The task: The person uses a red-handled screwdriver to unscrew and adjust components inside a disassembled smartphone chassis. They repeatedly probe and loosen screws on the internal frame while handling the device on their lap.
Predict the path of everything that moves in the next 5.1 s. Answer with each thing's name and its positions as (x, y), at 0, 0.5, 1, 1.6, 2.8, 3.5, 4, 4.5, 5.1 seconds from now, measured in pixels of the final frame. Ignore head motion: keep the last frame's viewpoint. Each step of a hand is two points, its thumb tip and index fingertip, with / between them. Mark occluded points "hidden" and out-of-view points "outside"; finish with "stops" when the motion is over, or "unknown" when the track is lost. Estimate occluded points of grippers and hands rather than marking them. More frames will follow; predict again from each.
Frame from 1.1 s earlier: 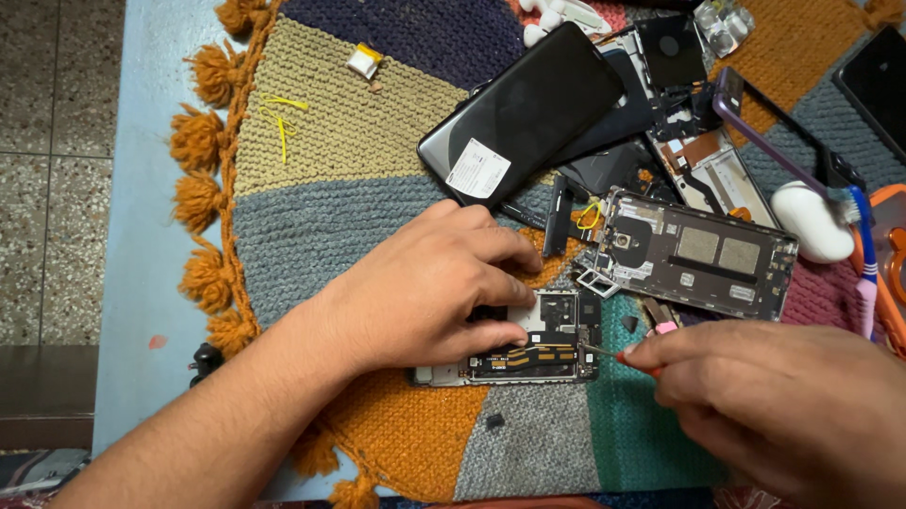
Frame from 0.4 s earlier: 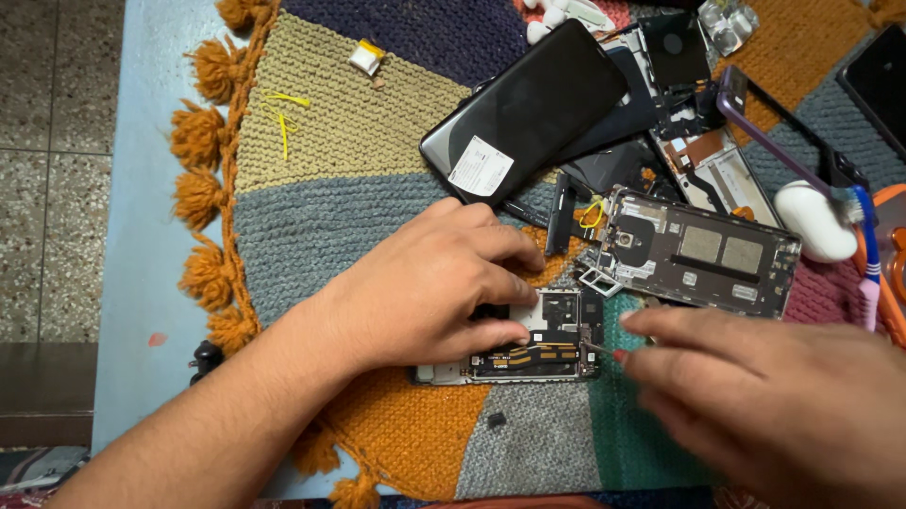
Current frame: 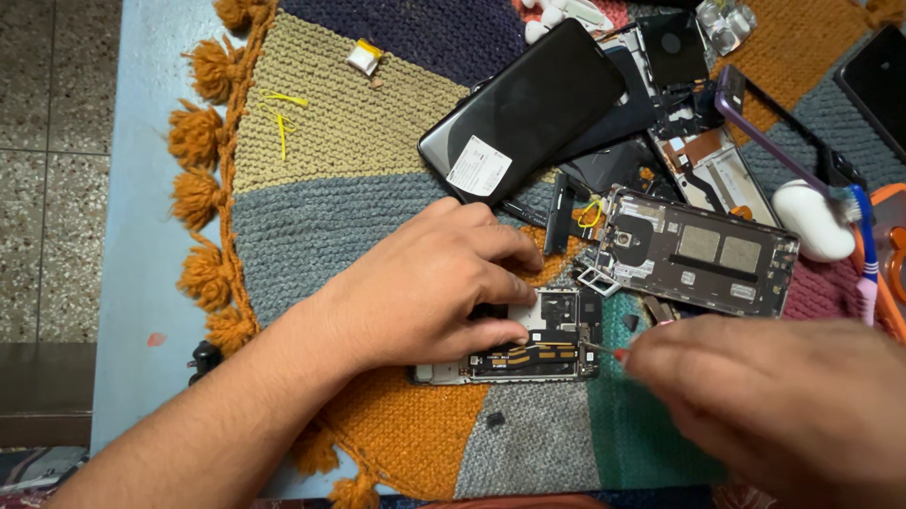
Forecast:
red-handled screwdriver: (646, 361) (652, 364) (690, 419) (684, 437) (737, 473) (702, 398) (661, 451) (669, 451) (683, 434)
right hand: (668, 413)/(630, 365) (673, 411)/(657, 381) (712, 433)/(735, 415) (729, 408)/(742, 387) (752, 476)/(723, 441) (636, 379)/(644, 373) (600, 413)/(615, 401) (607, 413)/(619, 406) (616, 414)/(625, 402)

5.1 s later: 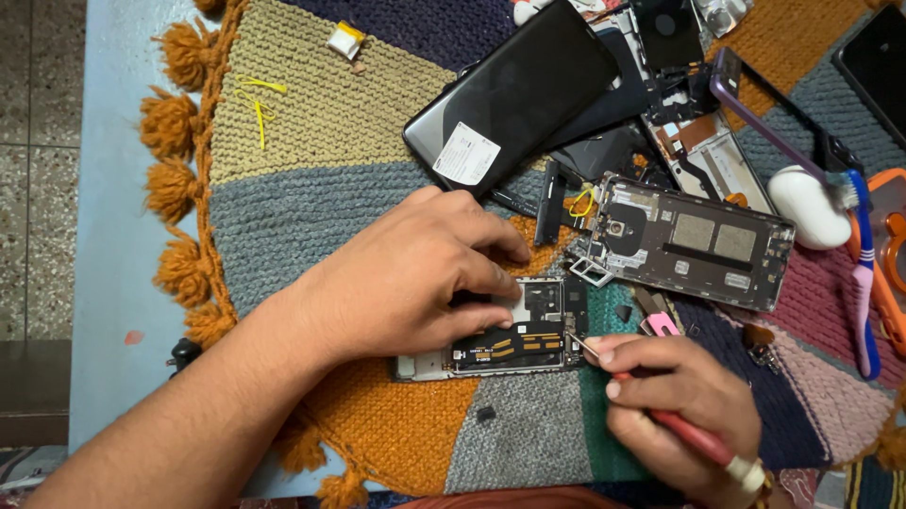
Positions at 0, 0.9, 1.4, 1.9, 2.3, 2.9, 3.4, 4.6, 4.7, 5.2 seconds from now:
red-handled screwdriver: (675, 424) (732, 332) (682, 344) (675, 348) (665, 358) (652, 352) (644, 348) (640, 348) (639, 349) (655, 387)
left hand: (501, 326)/(510, 303) (449, 274)/(486, 262) (422, 290)/(425, 264) stops
right hand: (608, 405)/(617, 392) (716, 353)/(743, 304) (677, 365)/(690, 320) (671, 370)/(683, 326) (665, 384)/(670, 344) (661, 393)/(640, 348) (664, 396)/(637, 339) (662, 396)/(626, 341) (652, 397)/(626, 339) (685, 420)/(660, 392)

